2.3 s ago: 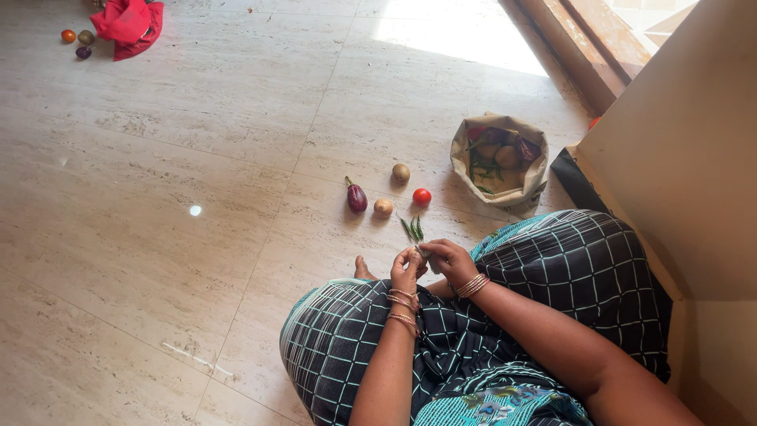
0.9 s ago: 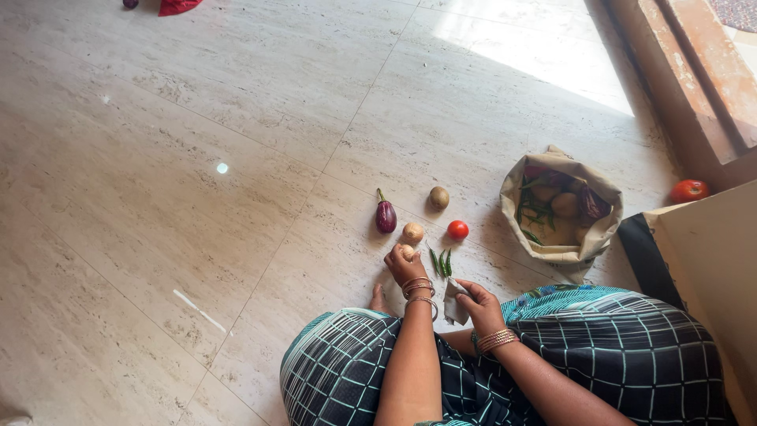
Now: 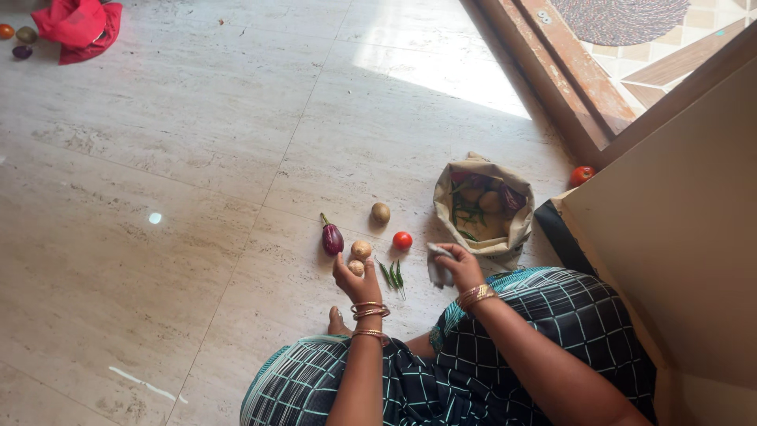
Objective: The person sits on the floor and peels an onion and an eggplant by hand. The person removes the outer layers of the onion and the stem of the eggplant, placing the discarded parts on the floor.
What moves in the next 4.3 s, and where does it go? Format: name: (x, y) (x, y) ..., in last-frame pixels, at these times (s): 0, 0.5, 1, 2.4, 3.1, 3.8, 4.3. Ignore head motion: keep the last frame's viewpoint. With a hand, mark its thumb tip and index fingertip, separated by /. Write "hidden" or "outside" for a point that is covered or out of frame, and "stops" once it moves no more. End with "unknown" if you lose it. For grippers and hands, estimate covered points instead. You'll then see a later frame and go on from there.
small grey cloth: (439, 265) hidden hidden (401, 317) (403, 309) (397, 318) (408, 304)
left hand: (370, 260)/(338, 252) (367, 280)/(344, 260) (391, 292)/(381, 274) (393, 303)/(390, 291) (397, 311)/(401, 301) (396, 310)/(388, 282) (398, 313)/(400, 289)
right hand: (437, 258)/(435, 247) (479, 205)/(474, 203) (470, 223)/(477, 217) (406, 310)/(396, 304) (409, 304)/(401, 296) (398, 318)/(391, 310) (411, 297)/(405, 287)

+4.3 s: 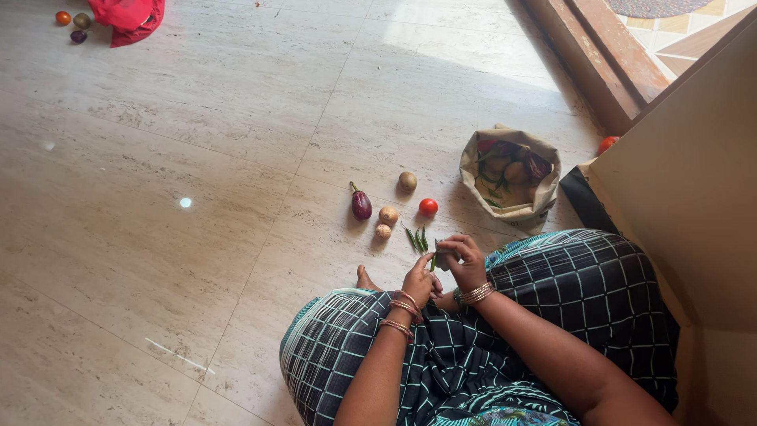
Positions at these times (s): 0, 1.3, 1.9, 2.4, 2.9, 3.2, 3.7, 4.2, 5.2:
small grey cloth: (442, 259) (439, 267) (437, 268) (428, 269) (436, 272) (427, 268) (430, 273) (431, 272) (436, 281)
left hand: (432, 272)/(434, 250) (434, 267)/(434, 254) (438, 266)/(437, 250) (427, 262)/(430, 255) (431, 266)/(433, 253) (429, 268)/(426, 246) (427, 268)/(426, 246) (426, 265)/(426, 246) (422, 259)/(422, 262)
right hand: (445, 253)/(440, 243) (440, 266)/(434, 257) (441, 263)/(435, 256) (435, 274)/(428, 265) (437, 267)/(431, 259) (434, 272)/(428, 263) (435, 272)/(429, 265) (433, 275)/(426, 266) (427, 271)/(429, 260)

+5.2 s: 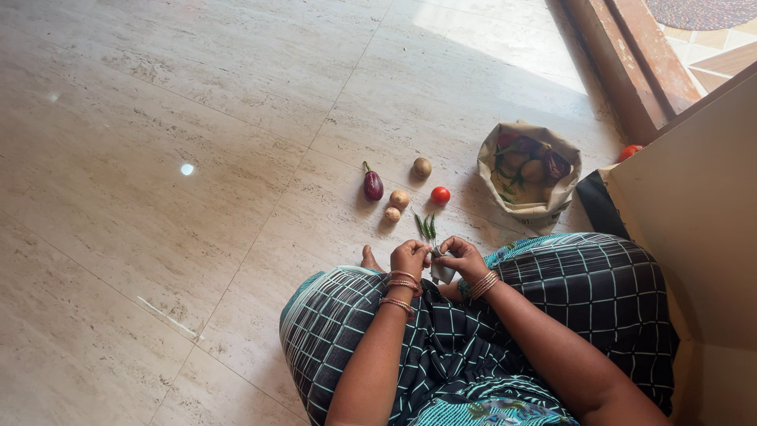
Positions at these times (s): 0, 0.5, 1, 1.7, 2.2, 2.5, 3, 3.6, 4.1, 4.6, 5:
small grey cloth: (442, 269) (459, 246) (441, 266) (450, 256) (458, 248) (468, 242) (462, 239) (462, 220) (460, 204) (459, 188) (458, 175)
green chili: (435, 251) (427, 245) (434, 257) (441, 250) (442, 252) (449, 248) (426, 242) (421, 215) (423, 200) (424, 186) (418, 192)
bunch of green chilies: (426, 226) (426, 226) (426, 226) (426, 226) (426, 226) (426, 226) (426, 226) (426, 226) (425, 208) (430, 197) (426, 202)
left hand: (429, 246)/(429, 249) (414, 235)/(411, 240) (436, 245)/(434, 248) (443, 261)/(437, 259) (440, 261)/(437, 258) (434, 252)/(437, 255) (431, 249)/(428, 252) (432, 228)/(416, 215) (428, 217)/(419, 204) (435, 206)/(421, 192) (438, 213)/(417, 201)
right hand: (434, 258)/(437, 248) (460, 226)/(462, 225) (433, 255)/(440, 249) (441, 243)/(441, 230) (453, 232)/(455, 216) (466, 224)/(469, 210) (466, 222)/(470, 213) (467, 206)/(464, 202) (432, 201)/(430, 176) (435, 188)/(444, 166) (459, 173)/(458, 158)

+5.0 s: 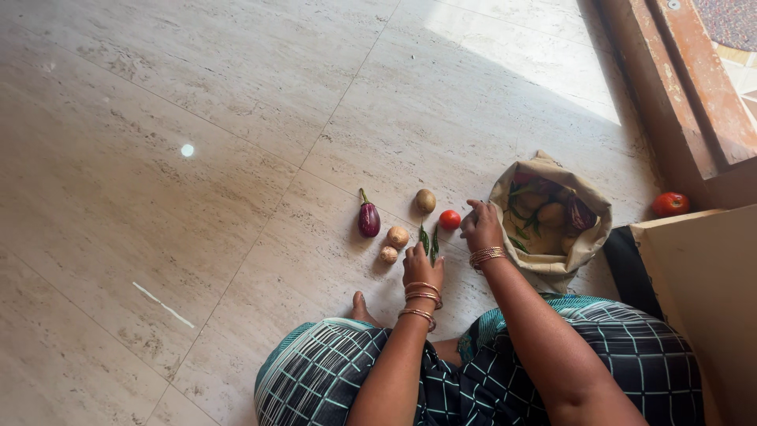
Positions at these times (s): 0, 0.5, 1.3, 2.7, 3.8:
small grey cloth: (468, 221) (487, 255) (525, 186) (433, 316) (448, 313)
left hand: (442, 261)/(420, 244) (404, 281)/(395, 266) (428, 308)/(417, 289) (413, 303)/(424, 293) (417, 305)/(426, 297)
right hand: (469, 219)/(470, 201) (489, 250)/(478, 242) (526, 208)/(525, 196) (431, 318)/(428, 310) (445, 311)/(439, 303)

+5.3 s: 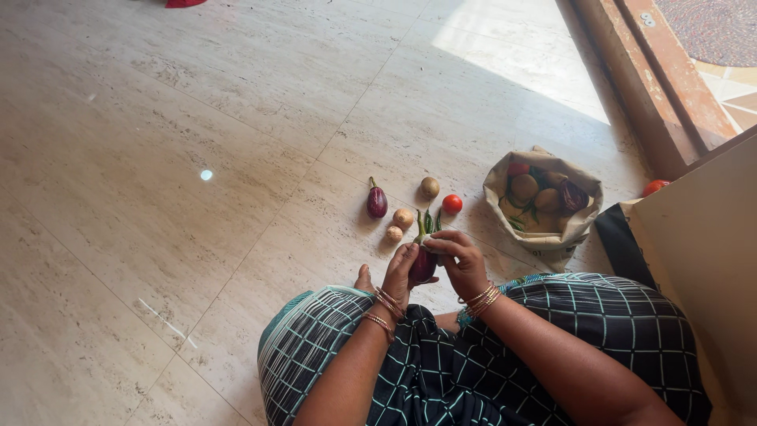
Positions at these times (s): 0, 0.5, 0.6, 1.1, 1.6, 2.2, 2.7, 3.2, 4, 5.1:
small grey cloth: (435, 247) (437, 252) (436, 249) (439, 252) (428, 264) (436, 258) (427, 263) (428, 257) (423, 265) (428, 268)
purple eggplant: (421, 263) (417, 261) (424, 265) (421, 262) (408, 255) (416, 256) (408, 254) (415, 262) (405, 258) (405, 253)
left hand: (413, 244)/(423, 244) (408, 245)/(417, 246) (415, 246)/(422, 249) (406, 244)/(418, 243) (406, 244)/(406, 238) (411, 244)/(415, 243) (399, 238)/(404, 229) (403, 243)/(413, 245) (400, 240)/(400, 235) (400, 235)/(404, 237)
right hand: (438, 252)/(427, 243) (440, 253)/(431, 245) (442, 251)/(432, 243) (444, 253)/(433, 245) (431, 267)/(421, 261) (440, 258)/(430, 253) (429, 270)/(419, 263) (435, 266)/(424, 258) (431, 273)/(418, 267) (430, 266)/(420, 260)

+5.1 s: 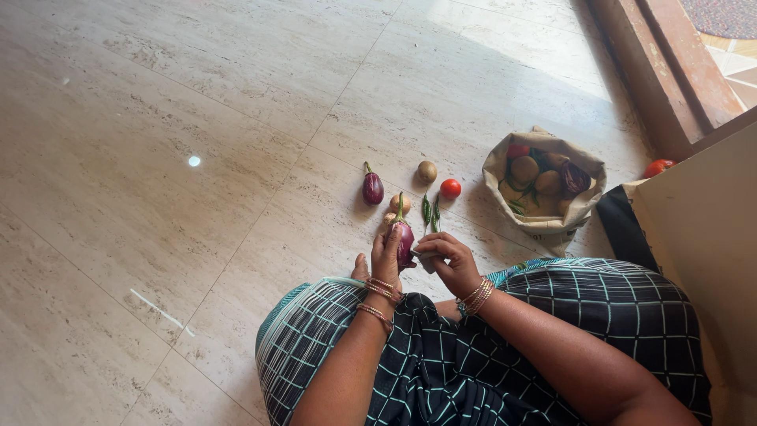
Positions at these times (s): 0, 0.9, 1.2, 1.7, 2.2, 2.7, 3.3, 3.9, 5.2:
small grey cloth: (427, 259) (438, 245) (428, 241) (428, 243) (452, 226) (427, 233) (441, 224) (431, 227) (409, 255)
purple eggplant: (402, 244) (414, 252) (404, 248) (406, 248) (421, 259) (420, 262) (424, 265) (422, 261) (400, 249)
left hand: (397, 226)/(401, 227) (405, 235)/(417, 234) (398, 231)/(405, 230) (399, 232)/(405, 231) (417, 241)/(422, 241) (414, 241)/(419, 236) (427, 249)/(425, 242) (419, 244)/(423, 245) (390, 233)/(394, 225)
right hand: (429, 257)/(418, 251) (442, 236)/(431, 232) (454, 224)/(458, 202) (430, 244)/(425, 231) (453, 232)/(450, 217) (439, 246)/(426, 239) (448, 230)/(438, 220) (439, 236)/(431, 229) (421, 267)/(409, 262)

